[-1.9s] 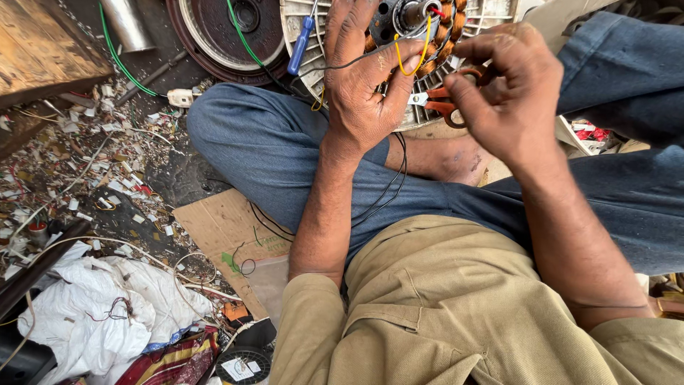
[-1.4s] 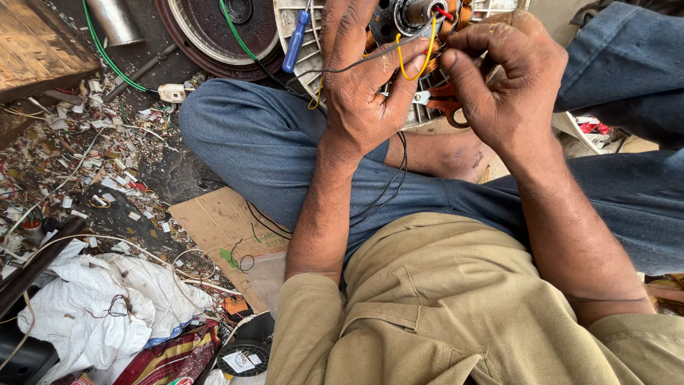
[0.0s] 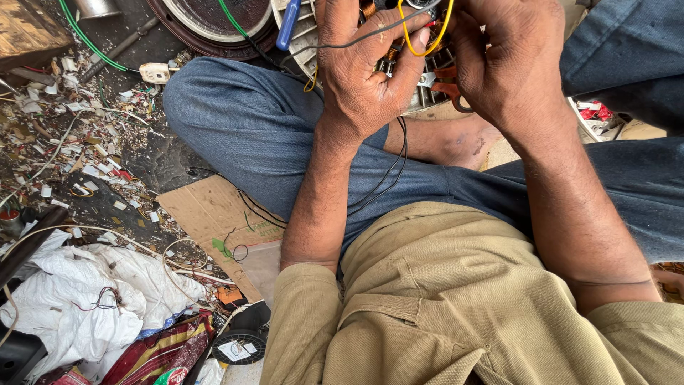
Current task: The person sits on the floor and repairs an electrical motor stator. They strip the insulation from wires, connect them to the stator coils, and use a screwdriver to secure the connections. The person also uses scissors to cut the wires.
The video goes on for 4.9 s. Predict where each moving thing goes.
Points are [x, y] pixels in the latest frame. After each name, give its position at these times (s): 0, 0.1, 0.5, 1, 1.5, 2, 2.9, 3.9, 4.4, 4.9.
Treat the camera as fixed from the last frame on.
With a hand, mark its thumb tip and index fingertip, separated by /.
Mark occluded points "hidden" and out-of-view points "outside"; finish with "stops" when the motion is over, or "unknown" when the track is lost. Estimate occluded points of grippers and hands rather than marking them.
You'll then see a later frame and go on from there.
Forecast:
copper-wound motor stator with shaft and lead wires: [415, 13] [415, 13] [418, 12] [417, 12] [419, 14] [426, 0] outside outside outside outside
left hand: [425, 35]/[423, 18] [425, 35]/[423, 18] [427, 35]/[424, 19] [428, 36]/[422, 16] [429, 36]/[422, 16] [427, 75]/[432, 57] [449, 26]/[441, 26] [462, 12]/outside [463, 6]/outside [466, 9]/outside
right hand: [469, 17]/[452, 16] [470, 17]/[451, 18] [476, 17]/[455, 16] [446, 27]/[440, 15] [456, 33]/[458, 31] [532, 78]/[546, 62] [523, 130]/[532, 104] [522, 139]/[524, 107] [522, 138]/[527, 105] [517, 139]/[517, 109]

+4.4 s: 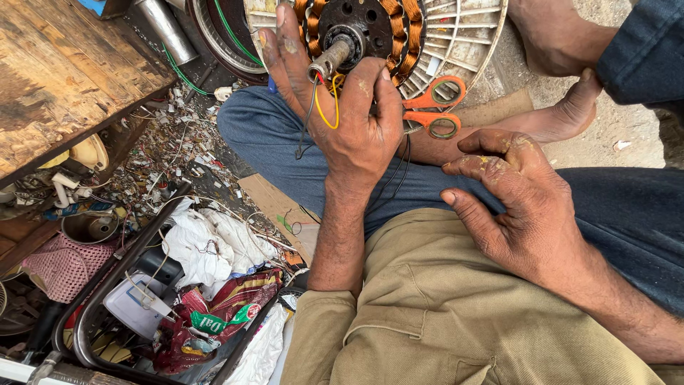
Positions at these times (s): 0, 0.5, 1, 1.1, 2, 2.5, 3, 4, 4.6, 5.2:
copper-wound motor stator with shaft and lead wires: [358, 30] [359, 29] [360, 30] [359, 30] [360, 31] [359, 28] [356, 39] [355, 273] [344, 276] [349, 276]
left hand: [381, 66]/[376, 60] [393, 64]/[384, 43] [386, 62]/[378, 57] [386, 66]/[376, 61] [383, 67]/[375, 60] [380, 72]/[370, 65] [356, 81]/[309, 59] [260, 250]/[254, 222] [315, 317]/[282, 327] [333, 316]/[283, 323]
right hand: [447, 201]/[451, 167] [445, 199]/[448, 167] [446, 200]/[449, 167] [445, 200]/[449, 167] [447, 201]/[451, 167] [447, 200]/[451, 165] [444, 199]/[448, 164] [432, 261]/[353, 189] [412, 293]/[349, 188] [420, 292]/[354, 180]

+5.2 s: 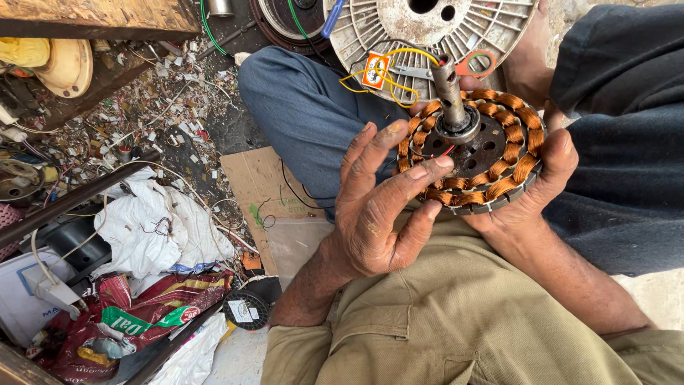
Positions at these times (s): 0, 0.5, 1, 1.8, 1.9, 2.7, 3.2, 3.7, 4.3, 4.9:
left hand: [434, 199]/[422, 168] [452, 211]/[433, 165] [460, 211]/[433, 165] [464, 232]/[416, 166] [465, 237]/[418, 163] [462, 249]/[416, 156] [465, 255]/[422, 155] [464, 256]/[420, 158] [463, 255]/[426, 169] [464, 278]/[436, 178]
right hand: [573, 133]/[468, 85] [565, 143]/[464, 89] [569, 139]/[467, 95] [559, 139]/[460, 94] [565, 136]/[461, 92] [563, 135]/[467, 97] [568, 133]/[468, 101] [561, 139]/[462, 87] [562, 136]/[466, 90] [556, 131]/[458, 93]

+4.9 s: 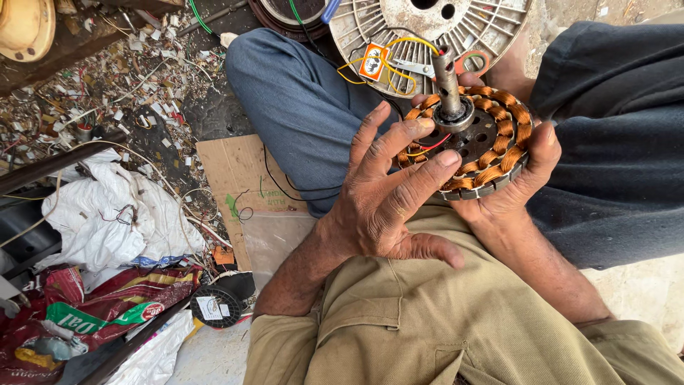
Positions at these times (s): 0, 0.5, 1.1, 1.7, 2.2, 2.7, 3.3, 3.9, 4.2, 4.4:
copper-wound motor stator with shaft and lead wires: [465, 139] [465, 140] [466, 139] [467, 144] [469, 139] [465, 145] [453, 159] [444, 73] [459, 14] outside
left hand: [461, 265]/[449, 161] [459, 275]/[456, 157] [457, 276]/[453, 154] [454, 245]/[429, 165] [458, 187]/[454, 142] [459, 162]/[468, 100] [431, 130]/[414, 116] [469, 48]/[420, 60] [483, 8]/outside outside
right hand: [559, 129]/[465, 88] [559, 131]/[465, 90] [563, 133]/[468, 91] [566, 139]/[471, 85] [543, 138]/[474, 84] [536, 140]/[476, 96] [545, 149]/[454, 96] [541, 106]/[508, 48] [500, 100]/[514, 46] [494, 102]/[519, 45]

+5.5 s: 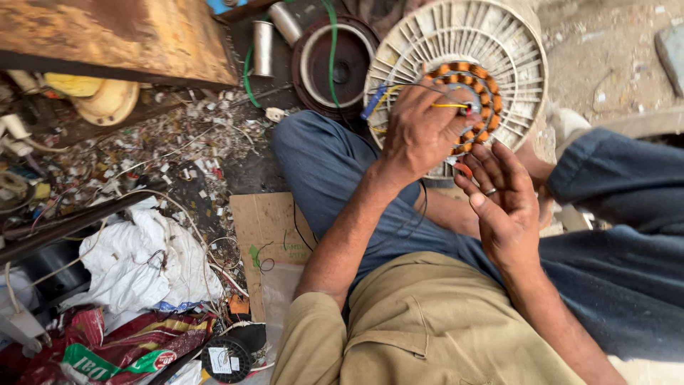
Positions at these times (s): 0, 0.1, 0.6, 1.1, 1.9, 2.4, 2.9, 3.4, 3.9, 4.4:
copper-wound motor stator with shaft and lead wires: [460, 106] [457, 107] [439, 129] [458, 121] stops
left hand: [479, 120]/[469, 102] [479, 119]/[470, 102] [447, 169]/[445, 132] [380, 169]/[374, 153] [446, 147]/[454, 138] [448, 145]/[448, 135] [448, 162]/[448, 151] [457, 157]/[455, 147] [447, 166]/[446, 154] [456, 171]/[456, 160]
right hand: [473, 199]/[498, 147] [474, 206]/[498, 151] [495, 225]/[508, 172] [506, 203]/[517, 174] [497, 174]/[503, 167] [477, 171]/[492, 162] [472, 163]/[483, 158] [478, 161]/[491, 151] [476, 164]/[486, 153] [471, 163]/[479, 158]

